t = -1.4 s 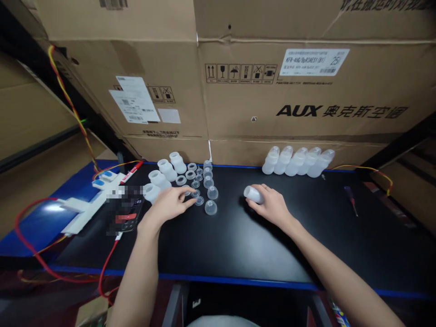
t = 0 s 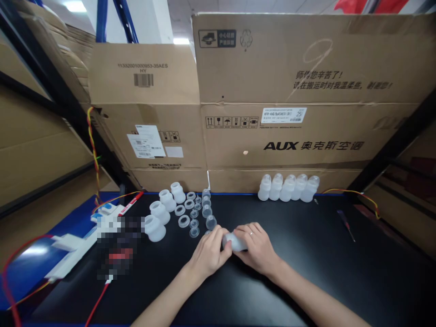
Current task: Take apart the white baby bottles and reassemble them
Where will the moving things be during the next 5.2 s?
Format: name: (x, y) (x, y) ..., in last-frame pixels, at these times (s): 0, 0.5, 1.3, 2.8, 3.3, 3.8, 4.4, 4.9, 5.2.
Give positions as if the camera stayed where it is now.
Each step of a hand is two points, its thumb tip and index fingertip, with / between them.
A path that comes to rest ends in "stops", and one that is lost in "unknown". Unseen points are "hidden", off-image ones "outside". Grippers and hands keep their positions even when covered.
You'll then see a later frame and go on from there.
white baby bottle body: (238, 242) (241, 238) (241, 234) (259, 210) (187, 254) (147, 247) (147, 242) stops
translucent screw ring: (226, 240) (232, 241) (230, 245) (182, 235) (181, 230) stops
white baby bottle body: (264, 191) (264, 191) (264, 191) (264, 191) (264, 191) (264, 191) (264, 191) (244, 235) (244, 244)
clear dome cap: (266, 179) (266, 179) (266, 179) (266, 179) (266, 179) (266, 179) (266, 179) (254, 213) (254, 213)
translucent screw ring: (266, 183) (266, 183) (266, 183) (266, 183) (266, 183) (266, 183) (266, 183) (251, 222) (252, 222)
left hand: (228, 240)/(229, 238) (238, 244)/(234, 236) (233, 235)/(235, 250) (188, 245)/(173, 230) (190, 267)/(180, 251) (153, 254)/(140, 256) (224, 256)/(226, 249) (250, 240)/(237, 231) (249, 235)/(244, 236)
right hand: (236, 241)/(233, 235) (244, 236)/(237, 235) (242, 234)/(236, 236) (252, 213)/(257, 201) (183, 270)/(188, 234) (247, 214)/(245, 207) (261, 185)/(267, 180) (254, 216)/(253, 212) (259, 214)/(252, 214)

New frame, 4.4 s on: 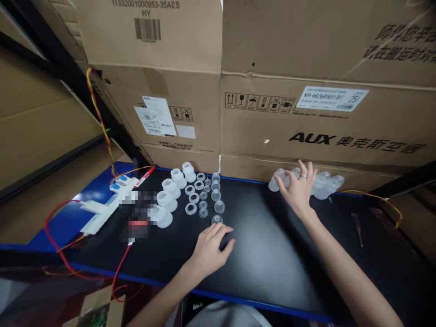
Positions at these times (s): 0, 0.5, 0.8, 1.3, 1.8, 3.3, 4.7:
white baby bottle body: (276, 183) (250, 221) (250, 230) (250, 215) (248, 220) (250, 232) (247, 216)
clear dome cap: (281, 174) (267, 208) (266, 208) (268, 201) (264, 209) (316, 201) (265, 188)
clear bottle nipple: hidden (266, 207) (266, 207) (268, 200) (264, 209) (275, 226) (266, 204)
translucent screw ring: (279, 177) (260, 212) (261, 213) (263, 205) (260, 211) (267, 228) (259, 206)
left hand: (231, 239)/(233, 233) (257, 229)/(245, 218) (257, 227)/(251, 225) (250, 207)/(256, 221) (254, 229)/(247, 218) (258, 238)/(257, 231) (254, 226)/(249, 213)
right hand: (277, 177)/(283, 172) (265, 211)/(264, 205) (271, 209)/(262, 205) (274, 200)/(268, 194) (269, 206)/(264, 201) (318, 194)/(314, 198) (270, 205)/(265, 199)

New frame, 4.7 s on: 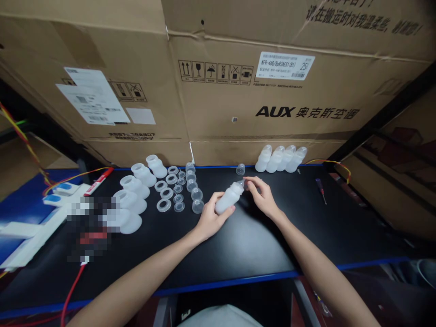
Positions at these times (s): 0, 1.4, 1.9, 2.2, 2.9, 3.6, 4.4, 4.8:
white baby bottle body: (227, 201) (229, 202) (230, 203) (231, 204) (235, 211) (234, 206) (233, 205) (218, 192)
clear bottle nipple: (243, 183) (245, 184) (241, 191) hidden hidden (238, 193) stops
translucent screw ring: (237, 188) (233, 191) (233, 193) (237, 194) (240, 195) (241, 201) (266, 184) (253, 184)
left hand: (234, 208)/(227, 197) (237, 212)/(226, 200) (238, 213)/(225, 202) (239, 214)/(229, 203) (239, 218)/(234, 215) (239, 217)/(234, 201) (236, 215)/(232, 202) (222, 194)/(221, 181)
right hand: (247, 184)/(242, 180) (246, 183)/(245, 180) (240, 194)/(240, 182) (250, 191)/(240, 187) (245, 199)/(241, 193) (248, 212)/(242, 186) (267, 187)/(271, 175) (253, 185)/(256, 176)

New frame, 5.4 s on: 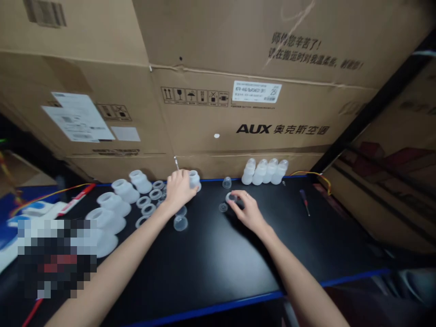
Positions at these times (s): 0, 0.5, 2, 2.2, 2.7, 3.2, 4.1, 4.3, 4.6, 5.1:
white baby bottle body: (194, 182) (185, 178) stops
clear dome cap: (227, 183) (227, 183) (227, 183) (227, 183) (224, 183) (221, 183) (212, 182) stops
clear bottle nipple: (223, 207) (223, 207) (223, 207) (223, 207) (223, 207) (211, 186) (203, 182) stops
translucent screw ring: (232, 197) (234, 198) (212, 195) (207, 186) (196, 182) stops
left hand: (195, 185)/(188, 174) (226, 204)/(223, 201) (222, 227)/(222, 222) (222, 228)/(224, 221) (222, 228)/(224, 222) (223, 228)/(223, 222) (224, 229)/(223, 221) (223, 228)/(223, 221) (223, 227)/(223, 221) (218, 220)/(216, 208)
right hand: (230, 200)/(230, 195) (235, 200)/(234, 200) (214, 201)/(211, 196) (209, 193)/(206, 187) (219, 183)/(218, 173) (217, 183)/(215, 182) (207, 183)/(208, 180) (211, 183)/(209, 174) (214, 180)/(223, 164) (246, 165)/(254, 160)

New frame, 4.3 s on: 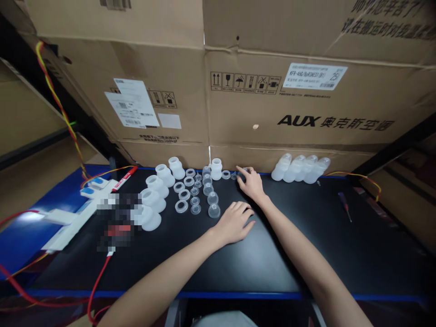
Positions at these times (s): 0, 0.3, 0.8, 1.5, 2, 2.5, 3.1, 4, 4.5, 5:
white baby bottle body: (279, 171) (279, 171) (280, 169) (245, 204) (253, 206) (240, 203) (241, 199) (252, 207) (251, 211) (252, 211)
clear dome cap: (286, 159) (286, 159) (286, 158) (258, 195) (272, 187) (283, 182) (260, 194) (248, 182) stops
translucent screw ring: (284, 163) (284, 163) (284, 162) (251, 197) (263, 191) (245, 189) (245, 190) (254, 201) (253, 204) (262, 204)
clear bottle nipple: hidden hidden hidden (254, 193) (268, 186) (247, 184) (248, 187) (255, 198) (254, 200) (266, 202)
left hand: (255, 222)/(254, 215) (254, 221)/(254, 215) (249, 212)/(246, 201) (253, 214)/(246, 196) (260, 206)/(257, 210) (249, 205)/(245, 200) (246, 204)/(242, 191) (253, 216)/(251, 202) (255, 218)/(252, 205) (257, 219)/(251, 204)
right hand: (239, 176)/(237, 166) (244, 173)/(253, 157) (279, 160)/(289, 156) (252, 204)/(254, 191) (273, 186)/(268, 179) (280, 183)/(283, 178) (257, 197)/(261, 197) (255, 199)/(249, 188) (254, 200)/(247, 188) (258, 204)/(256, 199)

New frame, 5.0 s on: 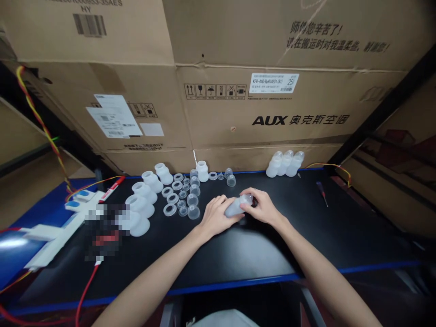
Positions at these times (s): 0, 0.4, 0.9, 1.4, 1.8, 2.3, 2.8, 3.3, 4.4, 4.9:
white baby bottle body: (235, 208) (236, 210) (229, 224) (209, 187) (203, 186) stops
translucent screw ring: (246, 201) (247, 197) (274, 174) (246, 200) (245, 205) (246, 205) (239, 210) (236, 209) (224, 198) (213, 187)
clear bottle nipple: (249, 199) (250, 194) (275, 172) (247, 198) (245, 203) (247, 203) (240, 208) (243, 199) (226, 185) (221, 181)
left hand: (242, 216)/(237, 203) (239, 204)/(241, 215) (228, 217)/(239, 237) (214, 192)/(207, 185) (207, 190)/(194, 179) (221, 203)/(218, 199) (226, 207)/(227, 193) (239, 215)/(239, 204) (227, 208)/(226, 200) (226, 200)/(214, 186)
right hand: (240, 201)/(240, 197) (247, 196)/(242, 193) (284, 181)/(276, 172) (245, 203)/(244, 196) (244, 206)/(244, 202) (250, 203)/(247, 203) (244, 206)/(241, 207) (245, 197)/(241, 199) (228, 183)/(229, 183) (221, 179)/(222, 179)

